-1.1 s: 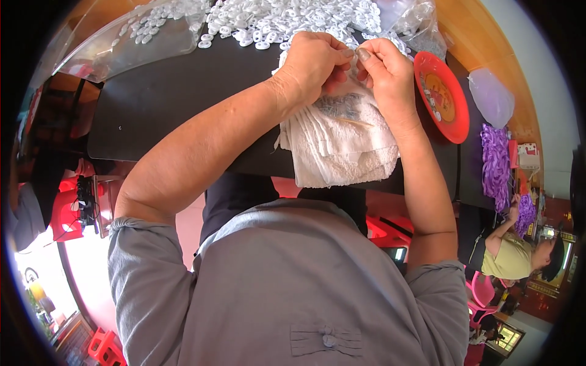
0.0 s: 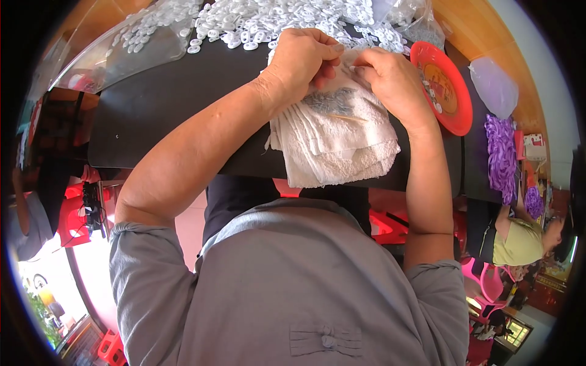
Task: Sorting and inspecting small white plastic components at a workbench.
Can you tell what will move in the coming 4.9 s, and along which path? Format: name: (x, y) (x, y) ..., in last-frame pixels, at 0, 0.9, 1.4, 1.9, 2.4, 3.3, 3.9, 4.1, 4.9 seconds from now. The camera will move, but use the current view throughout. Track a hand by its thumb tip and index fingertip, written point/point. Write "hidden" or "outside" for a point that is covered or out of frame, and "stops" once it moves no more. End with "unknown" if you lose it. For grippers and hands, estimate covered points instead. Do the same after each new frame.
right hand: (360, 71)/(362, 65) (367, 45)/(361, 48) (367, 45)/(361, 48) (363, 44)/(360, 46) (367, 45)/(359, 49) (368, 44)/(361, 47) (359, 46)/(354, 51) (369, 45)/(366, 50) (391, 61)/(392, 60)

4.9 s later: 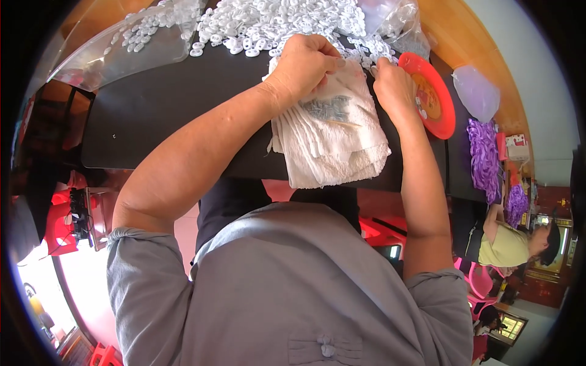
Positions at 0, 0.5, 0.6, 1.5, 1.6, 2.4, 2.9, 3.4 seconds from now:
small white plastic component: hidden hidden hidden hidden hidden (372, 68) (371, 85) (364, 85)
left hand: (344, 62)/(339, 63) (341, 60)/(338, 62) (340, 61)/(338, 63) (343, 64)/(338, 66) (343, 64)/(338, 68) (350, 74)/(352, 66) (363, 92)/(372, 75) (362, 96)/(362, 82)
right hand: (381, 70)/(382, 69) (375, 67)/(379, 67) (371, 67)/(378, 68) (372, 66)/(377, 70) (372, 66)/(377, 70) (377, 67)/(381, 81) (381, 82)/(378, 96) (373, 82)/(371, 96)

